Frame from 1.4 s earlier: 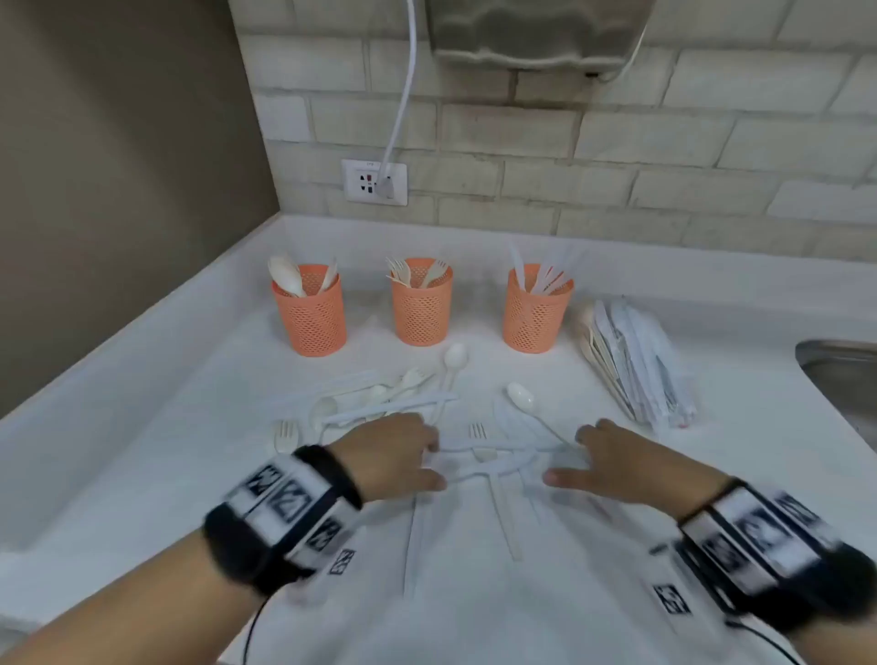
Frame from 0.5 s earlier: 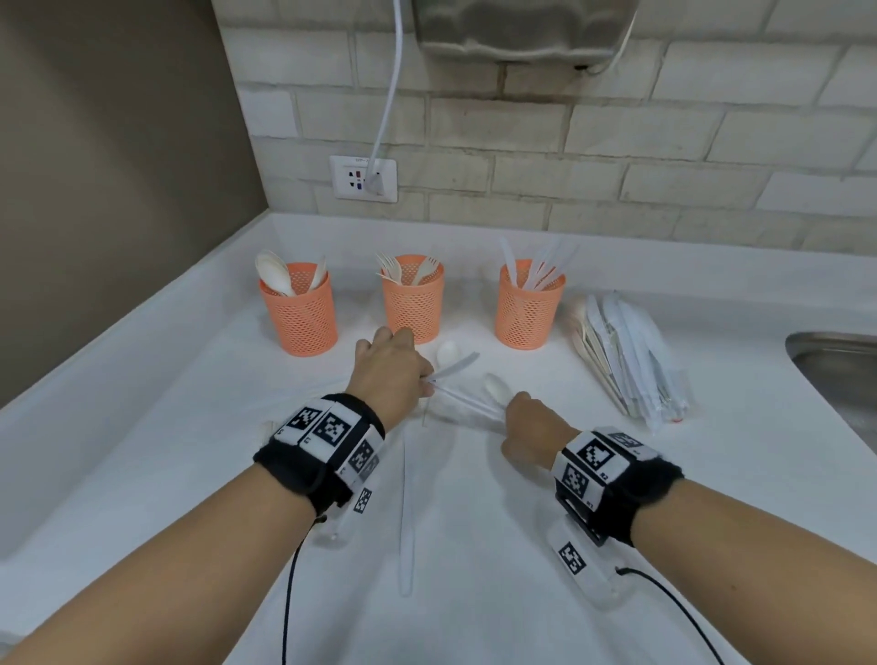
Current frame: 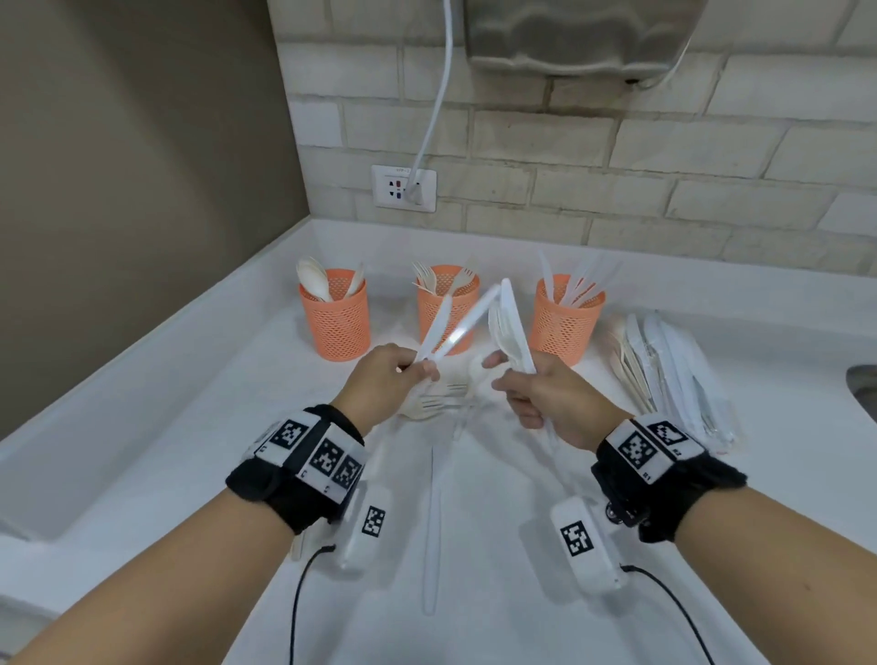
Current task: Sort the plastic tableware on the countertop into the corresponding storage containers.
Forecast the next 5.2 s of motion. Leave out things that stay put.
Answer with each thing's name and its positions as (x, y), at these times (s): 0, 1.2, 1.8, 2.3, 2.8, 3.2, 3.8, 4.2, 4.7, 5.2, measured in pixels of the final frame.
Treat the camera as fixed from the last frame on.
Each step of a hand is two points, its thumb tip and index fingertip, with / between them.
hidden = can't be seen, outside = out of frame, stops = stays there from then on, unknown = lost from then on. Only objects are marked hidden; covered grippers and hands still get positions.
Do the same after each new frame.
bunch of mixed white plastic cutlery: (436, 398) (440, 389) (453, 302) (469, 344) (453, 336) (457, 337) (450, 350) (445, 354) (440, 345) (453, 329)
bunch of white plastic knives: (511, 336) (500, 367) (500, 323) (493, 324) (523, 275) (500, 268) (473, 252) (460, 295) (468, 333) (502, 272)
left hand: (434, 358)/(438, 376) (419, 402)/(412, 387) (487, 307)/(483, 323) (494, 337)/(504, 334) (485, 346)/(491, 334) (488, 349)/(498, 323) (480, 365)/(483, 343) (472, 337)/(483, 335) (466, 350)/(467, 324) (484, 334)/(488, 317)
right hand: (492, 378)/(487, 367) (474, 363)/(473, 367) (490, 307)/(456, 316) (480, 295)/(443, 305) (498, 288)/(468, 296) (477, 304)/(475, 318) (473, 300)/(459, 302) (473, 333)/(468, 317) (474, 342)/(473, 322) (459, 311)/(472, 322)

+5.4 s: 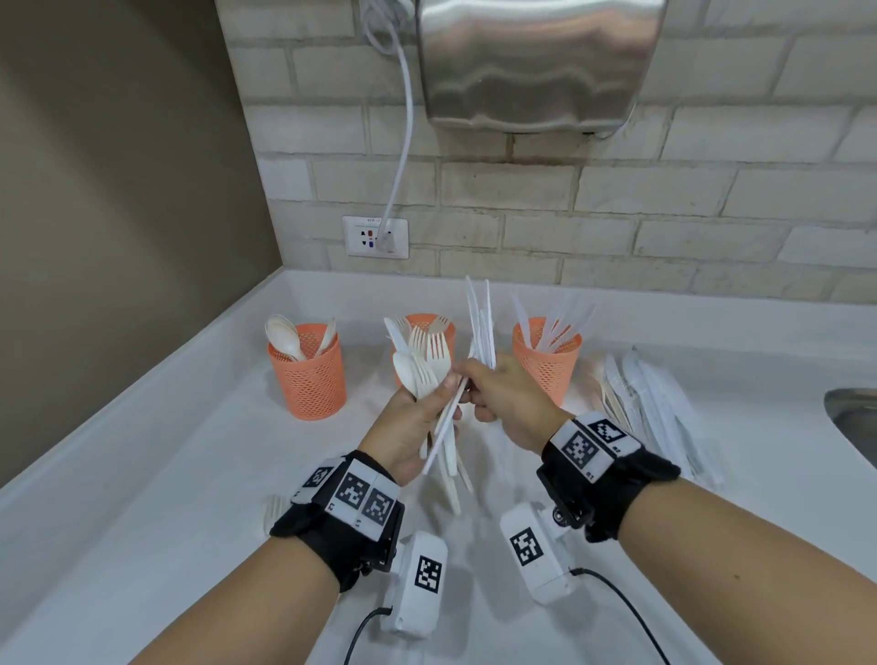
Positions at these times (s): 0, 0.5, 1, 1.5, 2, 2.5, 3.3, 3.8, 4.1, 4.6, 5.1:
bunch of mixed white plastic cutlery: (432, 398) (451, 390) (435, 376) (443, 382) (451, 394) (444, 383) (414, 390) (414, 385) (409, 378) (409, 362) (404, 366)
bunch of white plastic knives: (481, 336) (504, 358) (562, 241) (550, 288) (540, 325) stops
white plastic knife: (397, 337) (420, 328) (402, 335) (422, 329) (493, 254) (524, 319) hidden hidden hidden hidden hidden
bunch of white plastic forks: hidden hidden hidden (439, 366) (452, 372) (434, 351) (479, 335) (456, 348) (445, 361) (448, 375) (449, 378)
left hand: (456, 376)/(470, 372) (481, 377)/(488, 373) (455, 364)/(461, 365) (470, 374)/(471, 373) (478, 397)/(481, 397) (462, 368)/(477, 363) (440, 363)/(453, 368) (429, 355)/(448, 347) (420, 341)/(447, 346) (418, 333)/(445, 327) (419, 340)/(440, 330)
right hand: (457, 368)/(455, 382) (479, 349)/(474, 363) (547, 234)/(531, 243) (485, 280)/(486, 263) (522, 203)/(512, 212) (543, 310)/(536, 294) (486, 288)/(468, 299) (417, 350)/(425, 357) (420, 385)/(415, 382) (425, 362)/(404, 361) (423, 352)/(403, 360)

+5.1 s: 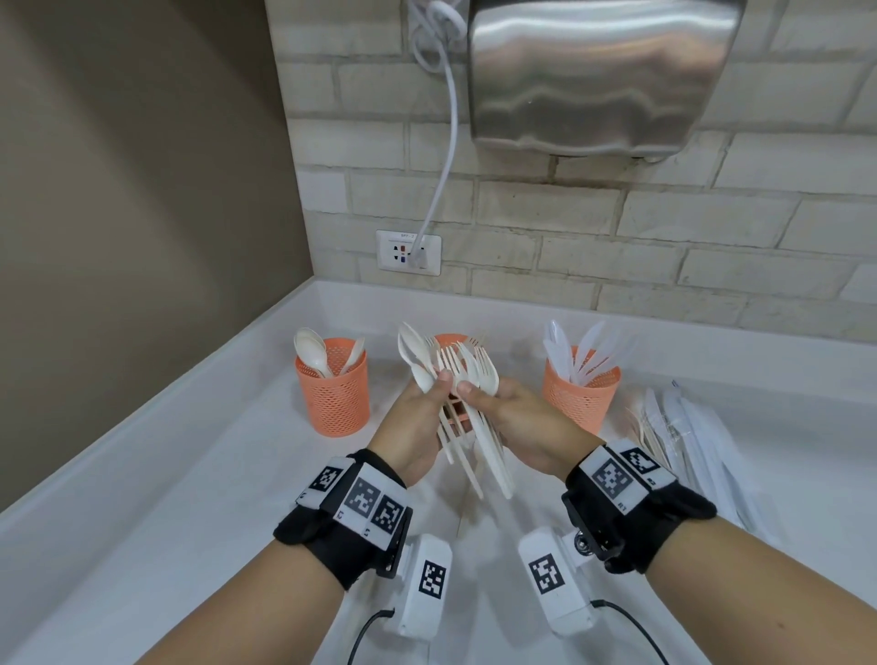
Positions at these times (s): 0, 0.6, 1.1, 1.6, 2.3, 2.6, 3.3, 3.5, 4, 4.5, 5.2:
bunch of mixed white plastic cutlery: (433, 391) (389, 377) (353, 365) (276, 268) (350, 346) (345, 354) stops
bunch of white plastic forks: (481, 409) (462, 333) (497, 271) (442, 351) stops
long white plastic knife: hidden hidden hidden (452, 634) (452, 634) (452, 634) (484, 599) (407, 530) (302, 519) (263, 515) (261, 516)
white plastic spoon: hidden (464, 476) (464, 476) (464, 476) (472, 489) (448, 487) (397, 575) (364, 524) (216, 512) (171, 468) (157, 462)
white plastic fork and spoon bunch: hidden hidden hidden (287, 601) (287, 601) (283, 601) (318, 515) (325, 442) (260, 447) (233, 430) (230, 427)
pair of white plastic spoons: hidden hidden hidden (372, 548) (372, 548) (372, 548) (372, 548) (372, 548) (372, 548) (368, 503) (332, 531)
left hand: (452, 366)/(473, 356) (454, 397)/(443, 373) (367, 391)/(371, 380) (299, 278)/(299, 270) (347, 323)/(345, 325) (313, 530)/(271, 550) (299, 562)/(290, 570) (308, 489)/(317, 493) (269, 437)/(275, 466) (257, 435)/(250, 442) (245, 432)/(240, 440)
right hand: (456, 380)/(434, 386) (437, 335)/(445, 346) (466, 261)/(471, 254) (439, 311)/(448, 288) (483, 481)/(497, 491) (482, 497)/(482, 504) (435, 563)/(437, 592) (394, 499)/(381, 516) (323, 511)/(362, 540) (384, 536)/(387, 546) (345, 532)/(337, 511)

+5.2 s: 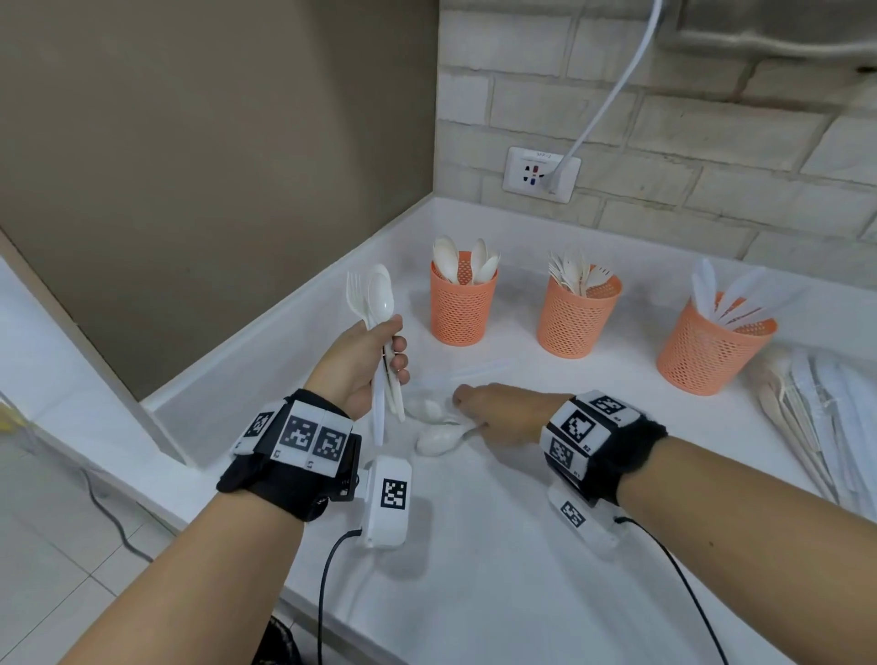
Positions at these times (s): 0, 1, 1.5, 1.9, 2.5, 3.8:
long white plastic knife: (378, 404) (457, 425) (511, 368) (554, 323) (546, 314) hidden
white plastic spoon: (382, 313) (456, 320) hidden hidden hidden hidden
white plastic fork and spoon bunch: (370, 318) (441, 327) (514, 322) (542, 330) (535, 322) (609, 306)
pair of white plastic spoons: (441, 428) (492, 322) (514, 312) hidden hidden hidden
left hand: (401, 318)/(398, 324) (472, 321)/(484, 342) (556, 326)/(567, 316) (585, 332)/(601, 325) (560, 302)/(607, 326) (637, 319)/(648, 316)
right hand: (472, 426)/(461, 408) (511, 361)/(515, 354) (563, 339)/(552, 337) (596, 332)/(588, 348) (570, 363)/(563, 343) (700, 239)/(691, 230)

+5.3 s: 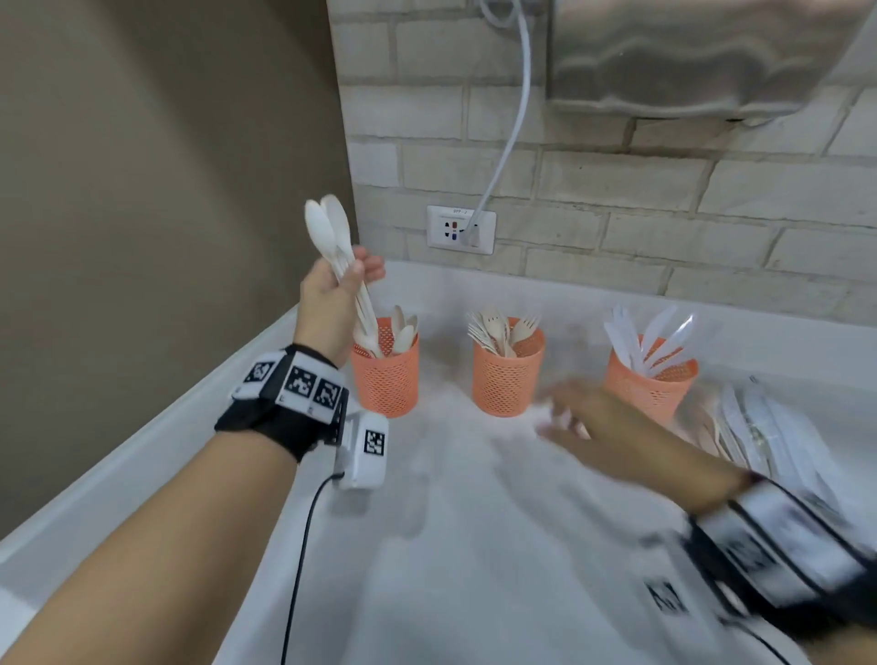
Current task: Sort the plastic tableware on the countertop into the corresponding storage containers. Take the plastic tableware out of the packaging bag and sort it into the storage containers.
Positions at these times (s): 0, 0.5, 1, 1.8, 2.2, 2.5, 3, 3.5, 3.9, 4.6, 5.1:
clear zip bag of cutlery: (767, 439) (767, 439) (767, 439) hidden hidden hidden (533, 639) outside outside (544, 565) (533, 517)
white plastic fork and spoon bunch: (343, 263) (365, 301) (383, 331) stops
left hand: (357, 264)/(367, 253) (410, 306)/(390, 269) unknown

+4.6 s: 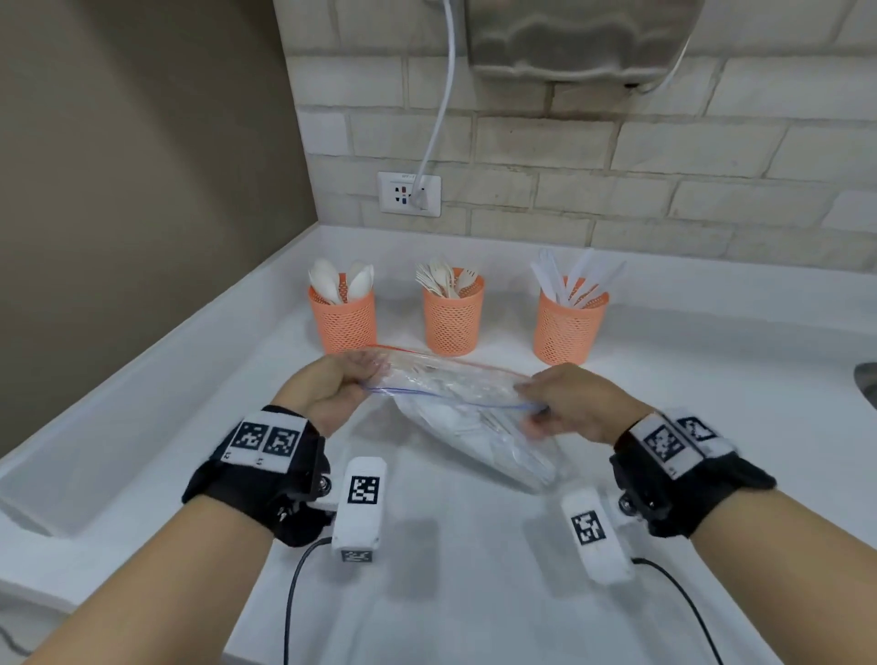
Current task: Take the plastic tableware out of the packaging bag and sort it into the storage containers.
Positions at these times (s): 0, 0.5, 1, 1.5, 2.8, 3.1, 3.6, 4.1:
clear zip bag of cutlery: (463, 415) (458, 395) (439, 398) (432, 416) (464, 421) (457, 410) stops
large bundle of white plastic cutlery: hidden (445, 392) (436, 395) (425, 402) (510, 310) (511, 315) (467, 325) (466, 324)
left hand: (375, 373)/(392, 353) (412, 425)/(397, 331) (398, 428)/(393, 333) (373, 403)/(381, 385) (458, 432)/(453, 400) (486, 414)/(472, 335) (494, 345)/(500, 343) (493, 331)/(509, 330)
right hand: (515, 390)/(518, 399) (505, 330)/(509, 300) (450, 419)/(460, 383) (447, 435)/(436, 403) (482, 311)/(485, 286) (478, 311)/(488, 285) (468, 306)/(460, 318) (504, 319)/(497, 333)

